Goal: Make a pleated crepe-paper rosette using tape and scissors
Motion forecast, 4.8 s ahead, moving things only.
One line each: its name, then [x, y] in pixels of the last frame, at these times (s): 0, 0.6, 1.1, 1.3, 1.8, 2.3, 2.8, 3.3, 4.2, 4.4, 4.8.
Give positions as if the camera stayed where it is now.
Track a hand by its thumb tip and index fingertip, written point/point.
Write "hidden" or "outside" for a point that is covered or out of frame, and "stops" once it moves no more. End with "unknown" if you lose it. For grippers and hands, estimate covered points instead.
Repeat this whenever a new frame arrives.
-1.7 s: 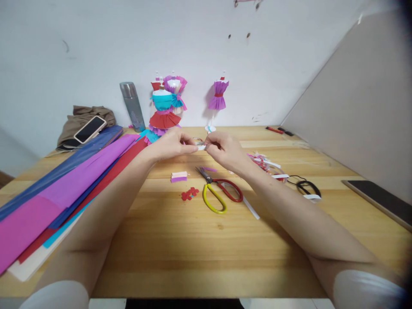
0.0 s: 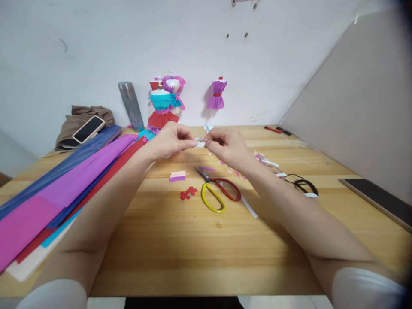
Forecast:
left hand: [205, 147]/[192, 148] [200, 148]/[192, 149] [199, 148]/[193, 150] [201, 149]/[193, 150] [205, 148]/[190, 151] [197, 146]/[196, 147] [196, 148]/[193, 150] [197, 150]/[194, 150] [200, 131]/[202, 132] [199, 132]/[200, 133] [196, 135]/[199, 137]
right hand: [207, 145]/[207, 149] [208, 143]/[207, 149] [208, 144]/[208, 150] [208, 146]/[207, 150] [206, 145]/[208, 150] [207, 143]/[208, 149] [207, 144]/[208, 150] [206, 147]/[208, 152] [201, 136]/[204, 143] [198, 135]/[201, 142] [197, 135]/[200, 143]

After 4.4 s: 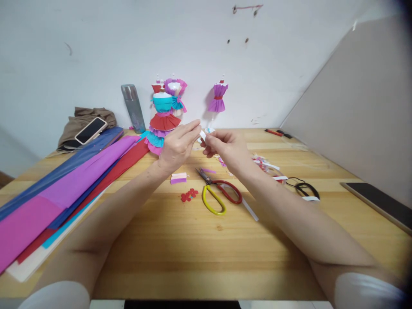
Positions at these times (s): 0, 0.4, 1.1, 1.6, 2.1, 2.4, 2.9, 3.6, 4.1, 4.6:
left hand: [201, 134]/[202, 136] [197, 137]/[200, 139] [196, 133]/[192, 130] [196, 140]/[197, 140] [205, 146]/[202, 148] [208, 150]/[202, 150] [207, 150]/[198, 150] [204, 146]/[195, 147] [199, 142]/[193, 146] [196, 141]/[192, 145]
right hand: [199, 137]/[203, 145] [199, 138]/[201, 145] [208, 130]/[207, 129] [204, 142]/[204, 138] [209, 144]/[212, 147] [216, 145]/[211, 146] [210, 149]/[208, 148] [211, 147]/[204, 139] [214, 137]/[214, 134] [212, 143]/[210, 146]

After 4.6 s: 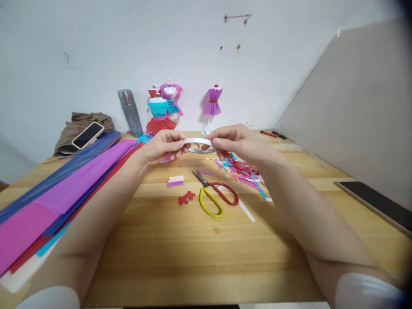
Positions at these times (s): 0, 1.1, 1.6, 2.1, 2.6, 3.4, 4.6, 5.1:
white tape roll: [199, 145] [210, 123] [200, 143] [203, 140] [209, 137] [206, 140] [206, 151] [203, 151]
left hand: [190, 144]/[187, 148] [206, 149]/[206, 143] [191, 139]/[200, 137] [196, 146]/[209, 147] [197, 144]/[204, 143] [196, 146]/[199, 146] [199, 150]/[192, 150] [197, 150]/[191, 151]
right hand: [206, 146]/[205, 149] [202, 133]/[206, 138] [198, 152]/[204, 157] [197, 145]/[207, 152] [200, 143]/[209, 150] [199, 147]/[209, 153] [204, 137]/[205, 149] [205, 152]/[206, 152]

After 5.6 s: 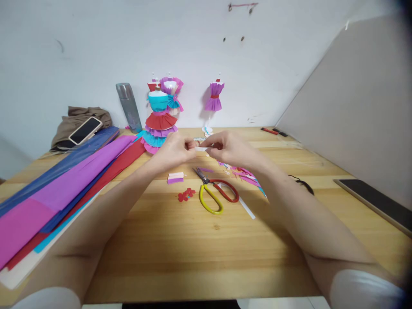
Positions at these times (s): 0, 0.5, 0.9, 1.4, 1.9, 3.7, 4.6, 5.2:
white tape roll: [203, 145] [200, 142] [199, 141] [196, 135] [193, 129] [195, 111] [194, 122] [209, 132]
scissors with red and yellow handles: [214, 188] [214, 188] [214, 188] [214, 188] [214, 188] [214, 188] [234, 169] [231, 165]
left hand: [193, 153]/[187, 155] [193, 152]/[188, 155] [194, 151]/[189, 152] [193, 147]/[191, 151] [192, 143]/[190, 150] [176, 118]/[173, 117] [180, 129]/[178, 127] [193, 137]/[191, 136]
right hand: [209, 152]/[200, 155] [206, 153]/[210, 154] [209, 148]/[202, 142] [202, 143]/[209, 139] [204, 140]/[209, 139] [219, 172]/[220, 174] [226, 157]/[219, 169] [222, 140]/[213, 162]

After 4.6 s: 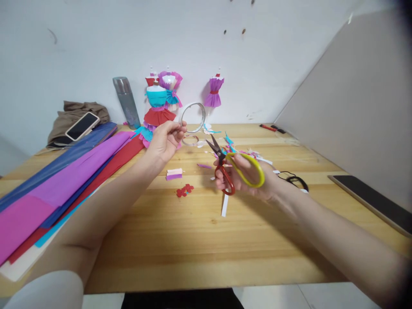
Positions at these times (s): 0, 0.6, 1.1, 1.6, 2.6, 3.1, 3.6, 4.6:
white tape roll: [193, 118] [208, 128] [195, 109] [196, 107] [175, 81] [180, 83] [186, 102] [200, 139]
scissors with red and yellow handles: [232, 166] [229, 162] [239, 192] [220, 173] [224, 148] [226, 154] [221, 159] [220, 174]
white paper strip: [225, 204] [225, 204] [225, 204] [225, 204] [225, 204] [225, 179] [225, 180] [232, 181]
curled scrap of tape: hidden hidden [188, 162] [188, 162] [205, 157] stops
left hand: [179, 125]/[177, 124] [191, 133]/[189, 132] [177, 119]/[175, 117] [175, 116]/[174, 114] [156, 95]/[147, 99] [159, 97]/[151, 100] [166, 101]/[161, 107] [190, 135]/[184, 139]
right hand: [224, 153]/[218, 165] [221, 136]/[211, 159] [227, 205]/[235, 203] [213, 177]/[216, 173] [215, 148]/[221, 148] [213, 155]/[218, 152] [213, 156]/[215, 155] [207, 148]/[207, 145]

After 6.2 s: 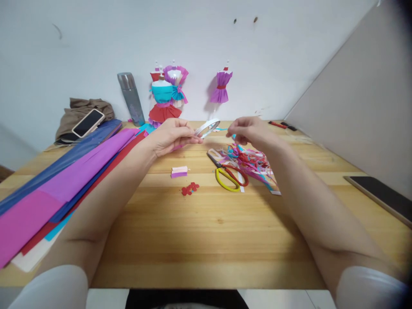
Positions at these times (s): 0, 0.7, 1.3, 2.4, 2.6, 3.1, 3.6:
white tape roll: [207, 129] [207, 137] [209, 139] [210, 131] [209, 128] [210, 130] [205, 132]
scissors with red and yellow handles: [227, 173] [224, 161] [252, 120] [252, 140] [237, 139] [226, 138] [222, 137]
left hand: [198, 134]/[193, 135] [199, 137]/[192, 138] [196, 134]/[193, 134] [196, 126]/[189, 127] [196, 124]/[190, 125] [198, 126]/[193, 128] [196, 124]/[189, 127]
right hand: [223, 129]/[230, 134] [222, 165]/[218, 160] [255, 113]/[239, 119] [245, 104]/[223, 145] [233, 119]/[216, 146] [223, 110]/[206, 141] [226, 105]/[199, 139]

